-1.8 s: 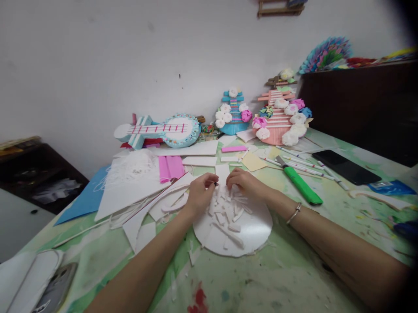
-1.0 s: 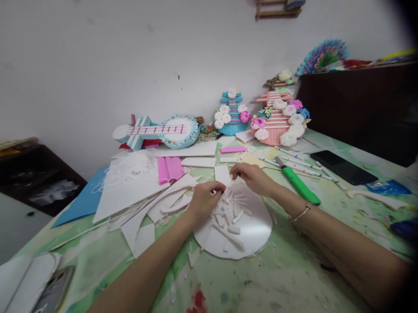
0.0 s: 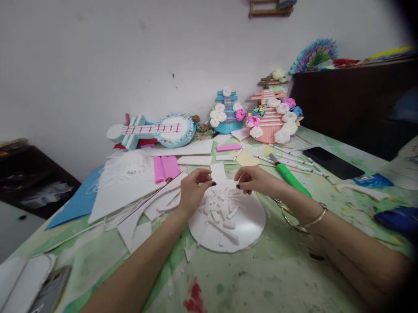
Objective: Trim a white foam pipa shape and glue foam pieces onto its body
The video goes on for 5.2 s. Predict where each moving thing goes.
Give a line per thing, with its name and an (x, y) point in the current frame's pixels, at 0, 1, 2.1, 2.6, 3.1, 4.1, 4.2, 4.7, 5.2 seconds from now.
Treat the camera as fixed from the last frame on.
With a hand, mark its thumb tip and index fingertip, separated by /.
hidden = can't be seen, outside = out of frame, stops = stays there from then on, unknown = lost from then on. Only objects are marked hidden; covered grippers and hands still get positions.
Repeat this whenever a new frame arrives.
white foam pipa shape: (227, 216) (227, 216) (227, 216) (227, 216) (227, 216) (227, 216) (227, 216) (227, 203) (224, 202)
left hand: (215, 182)/(211, 173) (214, 178)/(212, 179) (213, 184)/(218, 183) (215, 186)/(220, 185) (212, 185)/(216, 185) (223, 209)/(211, 213) (216, 241)/(198, 239) (216, 236)/(202, 244) (207, 226)/(197, 235)
right hand: (241, 186)/(236, 184) (233, 189)/(228, 191) (242, 184)/(236, 186) (239, 184)/(230, 189) (238, 187)/(228, 193) (279, 216)/(272, 216) (280, 218)/(274, 221) (266, 212)/(271, 217) (262, 224)/(262, 227)

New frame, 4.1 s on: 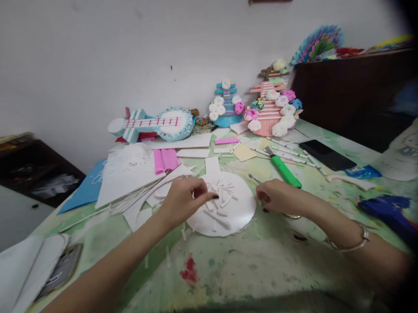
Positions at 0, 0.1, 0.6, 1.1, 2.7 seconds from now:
white foam pipa shape: (221, 203) (221, 203) (221, 191) stops
left hand: (216, 195)/(205, 199) (209, 224)/(193, 222) (210, 220)/(198, 227) (202, 212)/(192, 220) (197, 205)/(194, 207)
right hand: (270, 204)/(263, 204) (270, 205)/(264, 208) (258, 200)/(262, 204) (253, 210)/(252, 213) (233, 168)/(225, 170)

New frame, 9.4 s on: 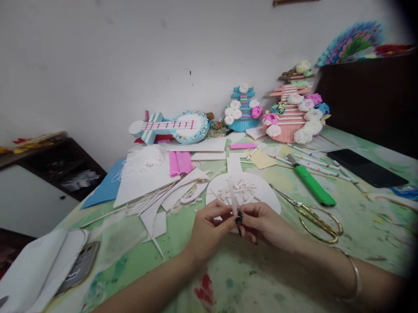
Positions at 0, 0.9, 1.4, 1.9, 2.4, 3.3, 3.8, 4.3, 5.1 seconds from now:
gold scissors: (304, 211) (305, 199) (272, 226) (266, 225) (270, 224) (263, 233) (290, 194) (289, 200) (289, 200)
long white foam strip: (233, 198) (229, 203) (231, 203) (235, 211) (231, 207) (235, 213) (229, 206) hidden hidden
left hand: (239, 216)/(238, 222) (226, 212)/(226, 201) (229, 215)/(229, 215) (232, 221)/(235, 221) (232, 213)/(230, 214) (236, 217)/(235, 220) (226, 209)/(234, 203) (231, 229)/(222, 223) (225, 217)/(229, 216)
right hand: (234, 215)/(236, 224) (314, 207)/(307, 204) (262, 230)/(274, 239) (251, 223)/(263, 238) (256, 227)/(270, 238) (247, 228)/(268, 244) (296, 194)/(300, 199) (249, 165)/(250, 166) (248, 182)/(247, 183)

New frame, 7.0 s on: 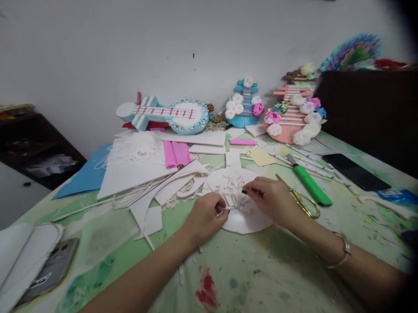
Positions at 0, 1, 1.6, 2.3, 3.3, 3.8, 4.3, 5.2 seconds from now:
left hand: (223, 210)/(226, 210) (217, 200)/(225, 188) (216, 199)/(220, 193) (217, 183)/(222, 179) (229, 177)/(237, 180) (230, 180)/(234, 183) (230, 182)/(237, 180) (216, 174)/(218, 173)
right hand: (246, 191)/(242, 193) (247, 187)/(234, 189) (248, 210)/(244, 213) (250, 210)/(247, 215) (250, 211)/(247, 216) (256, 217)/(251, 214) (267, 187)/(263, 187) (263, 189)/(255, 189)

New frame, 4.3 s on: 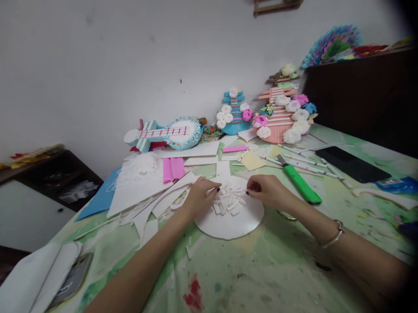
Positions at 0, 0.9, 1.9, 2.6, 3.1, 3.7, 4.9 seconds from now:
left hand: (216, 190)/(224, 187) (204, 184)/(207, 183) (202, 181)/(207, 185) (213, 204)/(203, 196) (210, 206)/(202, 201) (211, 208)/(204, 205) (194, 193)/(197, 195)
right hand: (252, 191)/(249, 192) (251, 193)/(244, 194) (249, 191)/(241, 194) (249, 192)/(243, 195) (247, 195)/(241, 198) (244, 199)/(239, 204) (246, 200)/(240, 204)

